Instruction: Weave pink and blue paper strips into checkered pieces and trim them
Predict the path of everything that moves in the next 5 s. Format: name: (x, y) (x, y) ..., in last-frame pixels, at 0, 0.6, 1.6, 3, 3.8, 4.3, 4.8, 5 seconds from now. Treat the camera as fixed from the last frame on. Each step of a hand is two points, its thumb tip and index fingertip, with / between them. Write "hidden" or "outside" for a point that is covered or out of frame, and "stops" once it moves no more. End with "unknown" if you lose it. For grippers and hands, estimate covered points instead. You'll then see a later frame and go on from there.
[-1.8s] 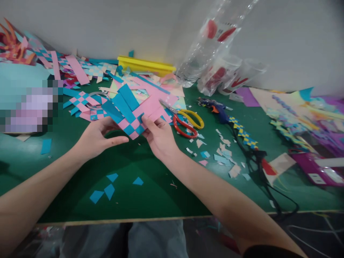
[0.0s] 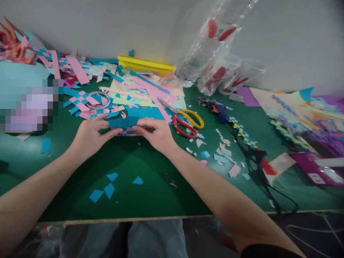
pink and blue woven paper piece: (125, 125) (125, 123) (126, 124) (128, 122) (125, 122) (127, 125) (135, 116) (130, 119)
left hand: (120, 130)/(116, 137) (117, 124)/(116, 132) (125, 135)/(120, 134) (117, 127)/(116, 122) (116, 126)/(115, 125) (118, 129)/(118, 126) (122, 132)/(121, 118) (129, 135)/(129, 132)
right hand: (132, 128)/(131, 129) (133, 127)/(132, 129) (130, 130)/(130, 132) (138, 125)/(137, 121) (133, 128)/(135, 128) (127, 136)/(128, 128) (140, 116)/(139, 114) (134, 121)/(135, 124)

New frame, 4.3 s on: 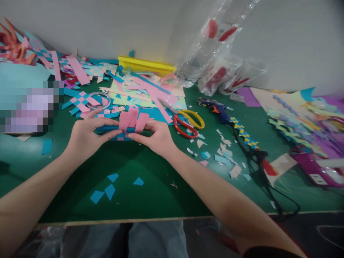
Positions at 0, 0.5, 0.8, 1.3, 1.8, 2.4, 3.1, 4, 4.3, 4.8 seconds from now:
pink and blue woven paper piece: (128, 125) (135, 116) (131, 120) (125, 118) (124, 128) (121, 147) (121, 147) (124, 147) stops
left hand: (118, 130)/(119, 127) (123, 133)/(122, 119) (130, 136)/(129, 132) (121, 126)/(122, 125) (116, 123)/(116, 128) (119, 130)/(120, 122) (108, 161)/(107, 138) (125, 151)/(123, 130) (128, 156)/(126, 133) (128, 156)/(127, 132)
right hand: (127, 137)/(128, 129) (140, 117)/(139, 114) (135, 122)/(136, 125) (134, 124)/(135, 121) (142, 115)/(140, 127) (136, 132)/(132, 131) (130, 139)/(122, 131) (134, 144)/(128, 135) (133, 145)/(128, 134) (136, 145)/(128, 135)

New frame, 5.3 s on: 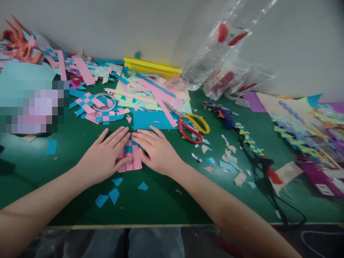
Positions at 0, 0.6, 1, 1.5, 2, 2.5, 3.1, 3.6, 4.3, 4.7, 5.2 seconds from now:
left hand: (133, 160)/(131, 135) (133, 161)/(132, 135) (137, 170)/(136, 135) (137, 172)/(141, 145) (130, 158)/(130, 126) (126, 157)/(127, 132) (127, 155)/(131, 138) (127, 156)/(127, 136) (124, 152)/(127, 140) (124, 152)/(127, 140) (125, 154)/(129, 137)
right hand: (139, 148)/(130, 139) (135, 152)/(130, 138) (140, 145)/(134, 134) (152, 131)/(149, 125) (140, 152)/(134, 143) (139, 154)/(136, 147) (139, 152)/(136, 144) (140, 151)/(134, 138) (140, 151)/(133, 139) (140, 151)/(133, 138) (147, 142)/(138, 135)

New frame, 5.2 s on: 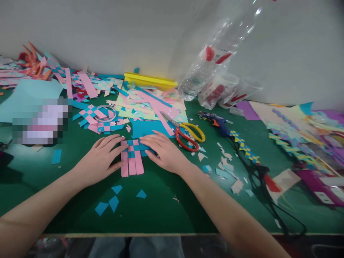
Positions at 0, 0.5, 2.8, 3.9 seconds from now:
left hand: (125, 162)/(129, 146) (126, 165)/(134, 150) (126, 164)/(132, 149) (111, 130)/(114, 123)
right hand: (146, 151)/(138, 144) (142, 158)/(134, 152) unknown

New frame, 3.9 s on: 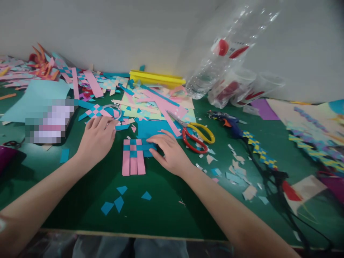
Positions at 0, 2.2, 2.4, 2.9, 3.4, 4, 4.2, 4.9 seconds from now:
thin roll of tape: (110, 113) (120, 131) (121, 131) (123, 131) (124, 132) (122, 130) (122, 130) (131, 134)
left hand: (116, 130)/(119, 123) (131, 141)/(124, 143) (131, 141)/(125, 143) (132, 139)/(132, 137) (131, 140)/(134, 138) (131, 139)/(133, 139) (131, 139)/(133, 139) (138, 146)/(137, 148)
right hand: (150, 150)/(146, 144) (152, 253)/(150, 253) (139, 165)/(129, 160) (138, 156)/(133, 140) (137, 158)/(137, 138) (137, 158)/(135, 143) (139, 156)/(137, 142) (143, 148)/(142, 146)

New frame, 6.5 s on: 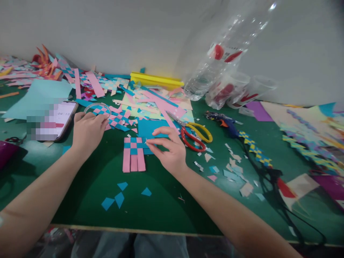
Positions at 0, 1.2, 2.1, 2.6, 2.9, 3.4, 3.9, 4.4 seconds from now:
left hand: (108, 120)/(108, 119) (143, 169)/(141, 142) (139, 159)/(140, 138) (132, 155)/(141, 142) (133, 150)/(140, 142) (137, 149)/(138, 150) (137, 151)/(138, 154) (136, 146)/(137, 145)
right hand: (150, 142)/(146, 143) (178, 128)/(183, 117) (163, 131)/(175, 107) (154, 141)/(150, 139) (154, 140)/(152, 134) (143, 153)/(141, 151) (144, 152)/(143, 153) (158, 135)/(158, 135)

